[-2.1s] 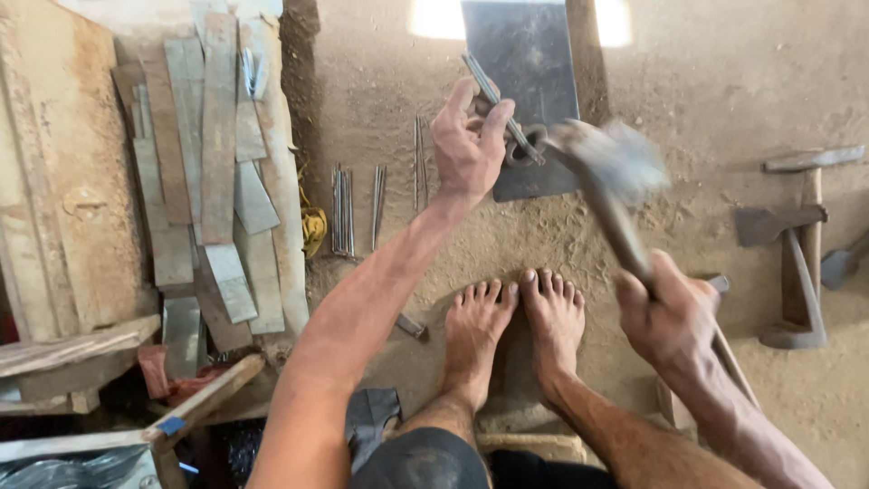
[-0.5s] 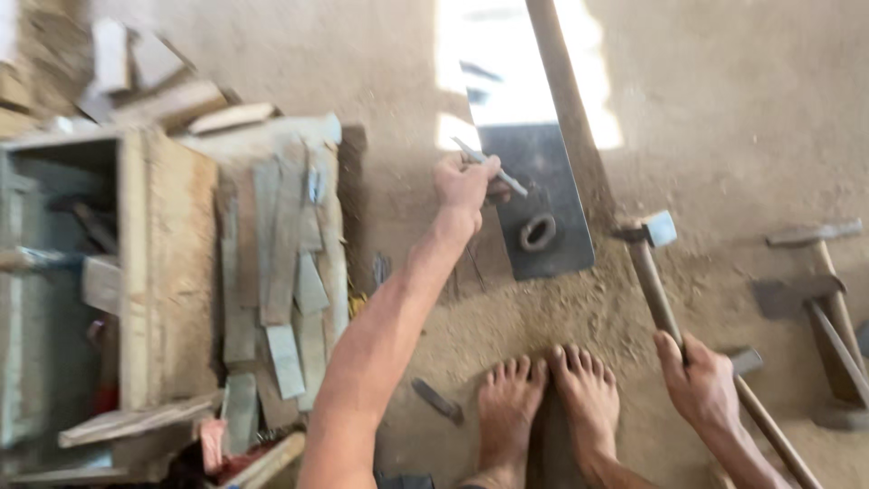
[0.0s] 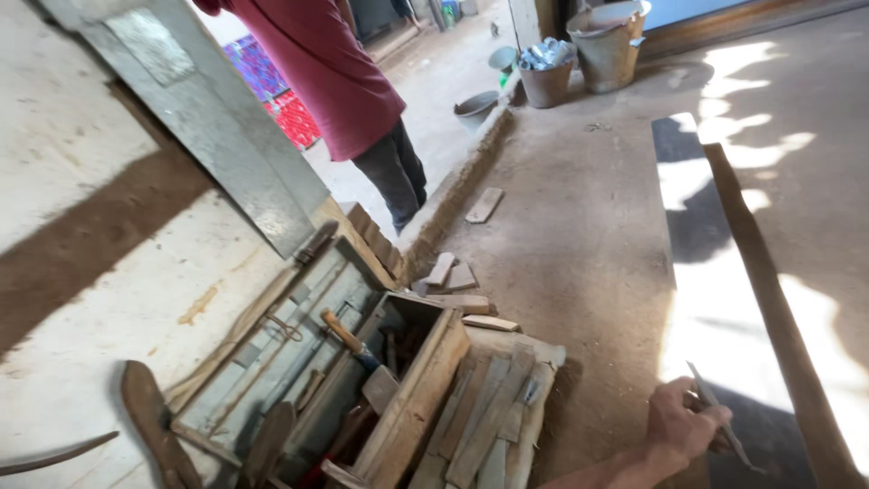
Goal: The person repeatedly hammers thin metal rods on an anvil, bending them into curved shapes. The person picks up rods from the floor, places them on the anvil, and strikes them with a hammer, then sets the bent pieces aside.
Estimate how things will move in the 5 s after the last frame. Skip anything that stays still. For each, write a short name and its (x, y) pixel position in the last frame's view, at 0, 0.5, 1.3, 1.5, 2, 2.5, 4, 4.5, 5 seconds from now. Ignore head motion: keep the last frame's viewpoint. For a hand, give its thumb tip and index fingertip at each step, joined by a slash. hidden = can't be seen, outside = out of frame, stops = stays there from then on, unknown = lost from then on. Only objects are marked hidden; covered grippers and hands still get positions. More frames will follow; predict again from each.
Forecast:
bunch of thin metal rods: (718, 414) (745, 435) (751, 445) (749, 450) (749, 447) (751, 457) hidden hidden hidden
left hand: (728, 405)/(721, 400) (751, 425)/(748, 420) (761, 456)/(747, 456) stops

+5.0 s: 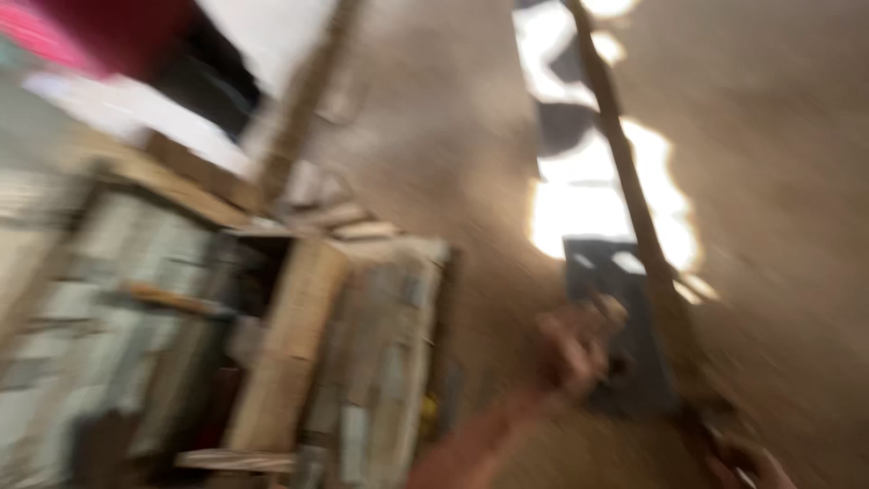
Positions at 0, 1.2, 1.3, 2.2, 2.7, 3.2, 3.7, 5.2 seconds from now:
wooden-handled hammer with square steel head: hidden (715, 467) (689, 455) outside (691, 436) outside (690, 430) (731, 482)
left hand: (614, 327)/(618, 318) (591, 332)/(591, 325) (592, 331)/(592, 325) (594, 332)/(593, 328) (594, 329)/(594, 327) (594, 329)/(593, 326) (591, 332)/(592, 330) (602, 338)/(598, 341)

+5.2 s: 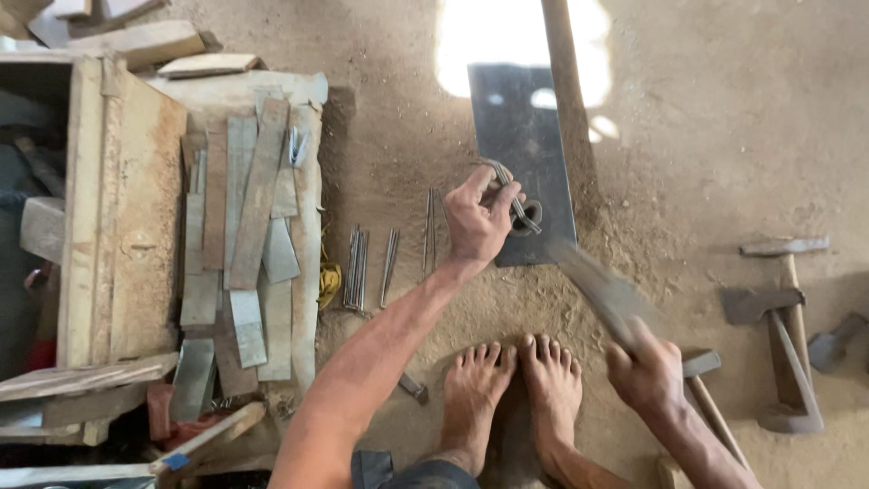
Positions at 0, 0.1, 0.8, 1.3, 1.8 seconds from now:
wooden-handled hammer with square steel head: (608, 299) (575, 268) (643, 278) (577, 226) (557, 230)
bunch of thin metal rods: (512, 194) (507, 181) (508, 166) (506, 141) (504, 130)
left hand: (516, 182)/(511, 186) (516, 183)/(512, 187) (506, 150)/(504, 153) (508, 133)/(503, 138) (513, 132)/(507, 136)
right hand: (609, 333)/(625, 342) (606, 338)/(622, 347) (647, 338)/(653, 348) (589, 304)/(611, 261) (579, 299)/(595, 264)

